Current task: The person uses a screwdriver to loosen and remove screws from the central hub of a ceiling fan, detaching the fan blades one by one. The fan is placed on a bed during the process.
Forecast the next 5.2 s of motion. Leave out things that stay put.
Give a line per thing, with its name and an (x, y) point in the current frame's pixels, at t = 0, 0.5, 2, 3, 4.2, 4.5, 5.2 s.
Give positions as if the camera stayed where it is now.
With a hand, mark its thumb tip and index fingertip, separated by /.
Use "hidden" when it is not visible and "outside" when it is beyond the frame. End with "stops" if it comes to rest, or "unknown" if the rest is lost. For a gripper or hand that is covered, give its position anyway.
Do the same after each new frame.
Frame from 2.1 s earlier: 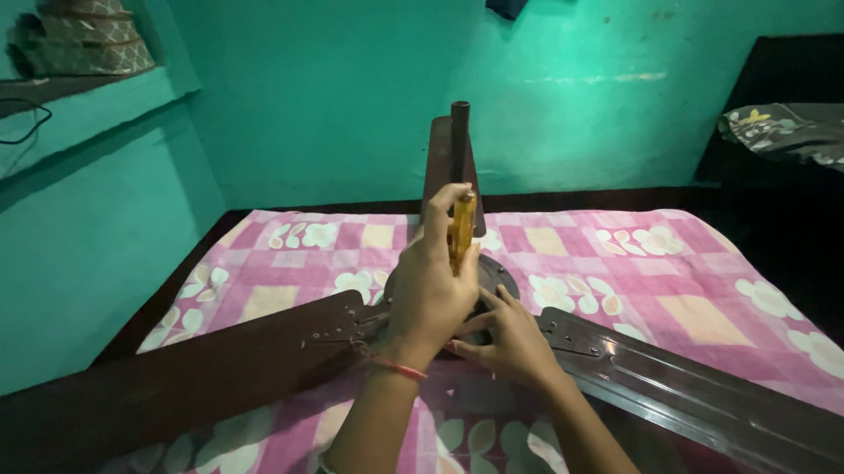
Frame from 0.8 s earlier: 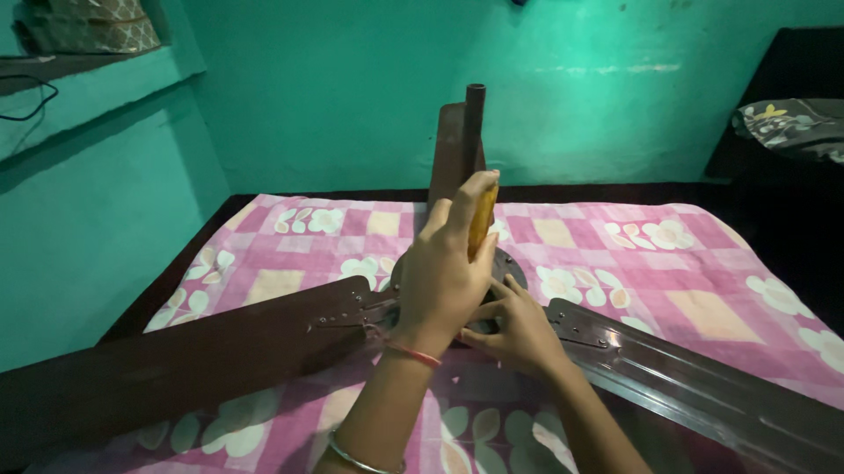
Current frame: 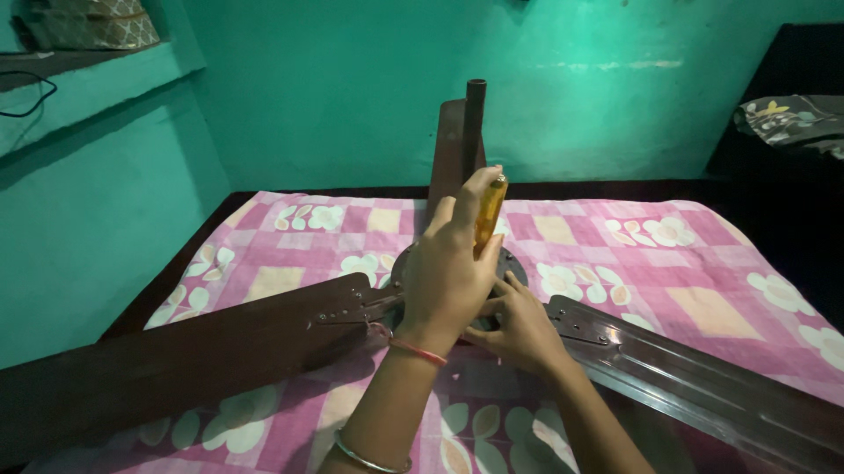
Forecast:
yellow-handled screwdriver: (483, 234) (478, 240) (470, 238) (458, 229) (441, 237) (441, 236) (459, 208)
left hand: (502, 235)/(489, 169) (498, 233)/(484, 165) (489, 224)/(478, 166) (486, 225)/(461, 163) (451, 188)/(431, 145) (458, 194)/(429, 160) (485, 194)/(461, 150)

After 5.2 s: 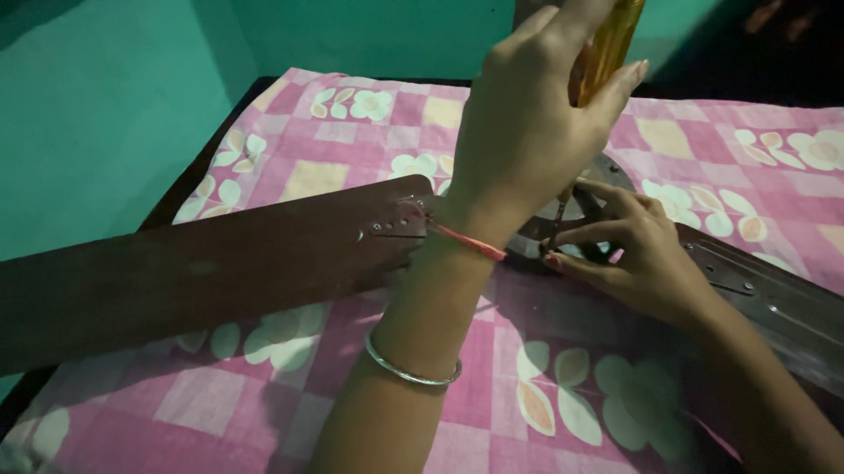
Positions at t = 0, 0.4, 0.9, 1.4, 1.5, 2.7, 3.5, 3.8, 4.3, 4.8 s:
yellow-handled screwdriver: (589, 90) (591, 94) (610, 112) (626, 130) (647, 127) (605, 126) (615, 139) (618, 135) (622, 133) (624, 138)
left hand: (635, 68)/outside (643, 85)/outside (651, 99)/outside (660, 111)/outside (672, 118)/outside (638, 100)/outside (654, 121)/(661, 13) (656, 119)/(671, 4) (648, 123)/(673, 5) (653, 125)/(667, 20)
right hand: (560, 273)/(556, 246) (558, 275)/(556, 248) (557, 272)/(557, 246) (556, 272)/(555, 247) (554, 273)/(553, 247) (542, 280)/(540, 251) stops

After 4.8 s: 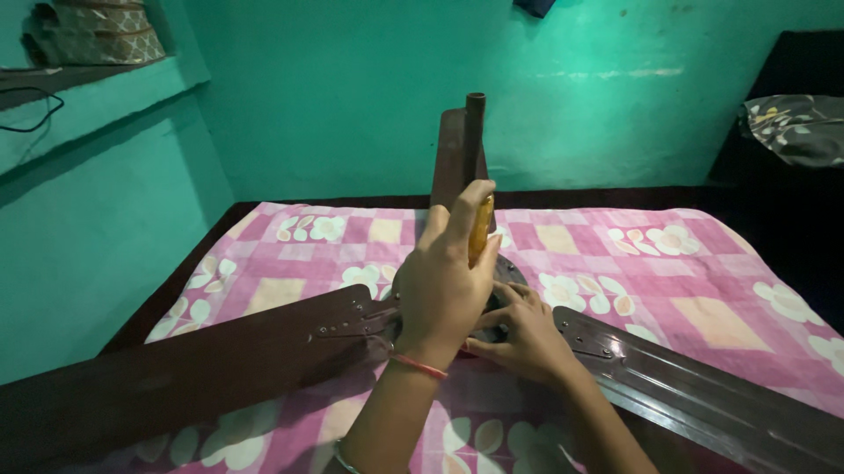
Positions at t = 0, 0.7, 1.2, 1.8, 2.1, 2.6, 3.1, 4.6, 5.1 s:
left hand: (496, 237)/(482, 183) (489, 235)/(479, 168) (486, 237)/(462, 181) (491, 240)/(482, 172) (488, 242)/(484, 169) (491, 238)/(480, 168) (495, 238)/(477, 176) (500, 228)/(481, 183) (492, 229)/(483, 175)

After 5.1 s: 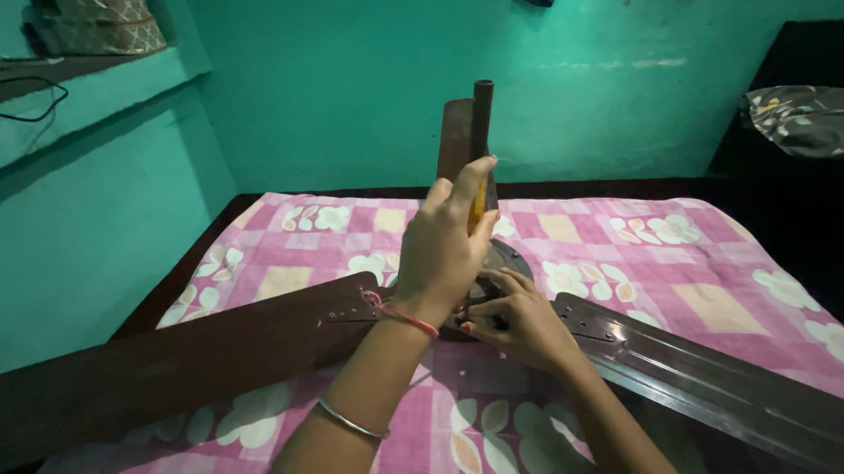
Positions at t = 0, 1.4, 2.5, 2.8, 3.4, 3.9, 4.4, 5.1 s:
yellow-handled screwdriver: (475, 220) (481, 227) (483, 228) (490, 233) (425, 217) (449, 347) (450, 384) (450, 384)
left hand: (496, 215)/(487, 162) (511, 219)/(488, 173) (508, 224)/(500, 164) (517, 222)/(515, 165) (452, 207)/(408, 160) (463, 362)/(478, 333) (475, 325)/(469, 287) (470, 318)/(471, 301)
right hand: (469, 333)/(465, 314) (469, 333)/(467, 315) (468, 332)/(465, 312) (470, 333)/(469, 316) (472, 327)/(465, 313) (481, 321)/(472, 304) (502, 289)/(496, 280) (487, 314)/(475, 305)

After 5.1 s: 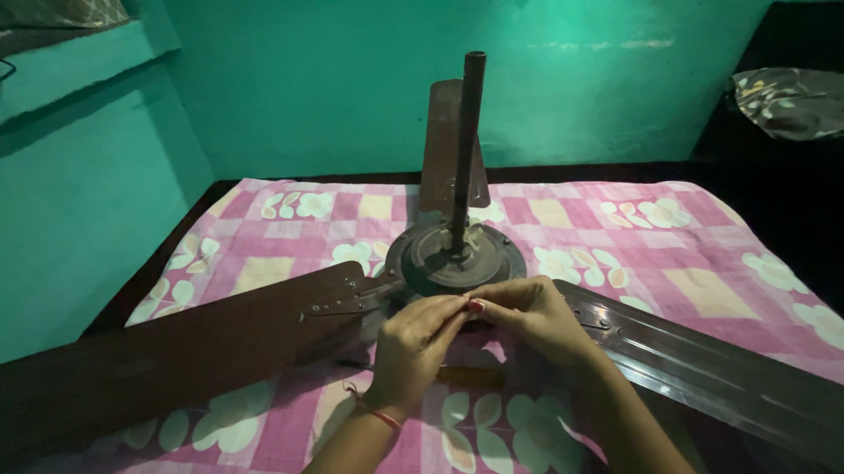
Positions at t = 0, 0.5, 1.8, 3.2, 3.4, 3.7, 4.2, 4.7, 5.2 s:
yellow-handled screwdriver: (446, 374) (446, 374) (446, 374) (446, 374) (446, 374) (446, 374) (446, 374) (448, 314) (451, 234)
small dark screw: hidden (468, 302) (336, 220) hidden (330, 263) stops
left hand: (462, 314)/(463, 295) (463, 311)/(458, 298) (309, 221)/(310, 215) (346, 255)/(349, 253) (381, 265)/(389, 255) (426, 284)/(432, 260) (471, 339)/(466, 331) (478, 394)/(471, 377) (464, 249)/(460, 185)
right hand: (479, 307)/(466, 299) (487, 306)/(474, 297) (347, 231)/(347, 219) (363, 261)/(354, 259) (394, 291)/(383, 272) (444, 318)/(426, 282) (502, 315)/(516, 289) (522, 349)/(513, 288) (505, 339)/(522, 272)

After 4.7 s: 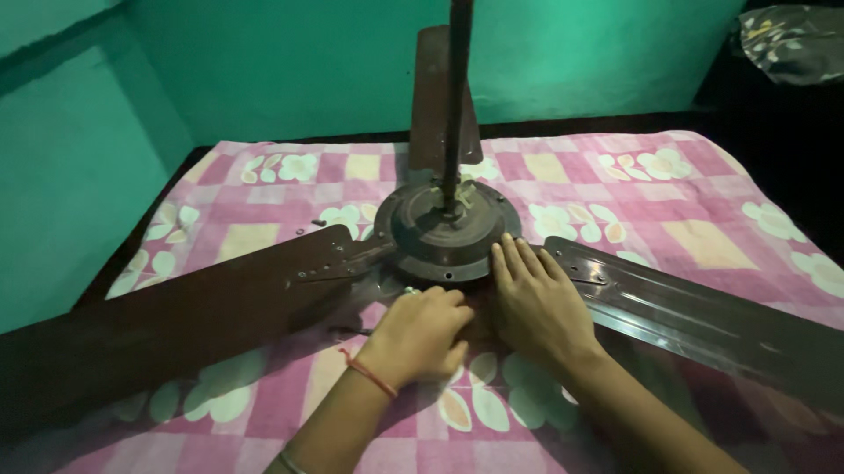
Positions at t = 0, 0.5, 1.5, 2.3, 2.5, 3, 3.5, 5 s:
yellow-handled screwdriver: (438, 275) (434, 187) (501, 158) (519, 160) (519, 161) (516, 151) (547, 148) (540, 152)
left hand: (467, 345)/(460, 329) (449, 199)/(444, 130) (516, 159)/(511, 68) (534, 172)/(533, 77) (537, 170)/(537, 77) (533, 159)/(529, 75) (559, 150)/(574, 72) (551, 163)/(583, 68)
right hand: (510, 301)/(501, 242) (494, 292)/(510, 225) (486, 281)/(510, 219) (487, 282)/(514, 224) (486, 280)/(513, 223) (505, 262)/(503, 249) (504, 257)/(506, 252) (507, 311)/(528, 228)

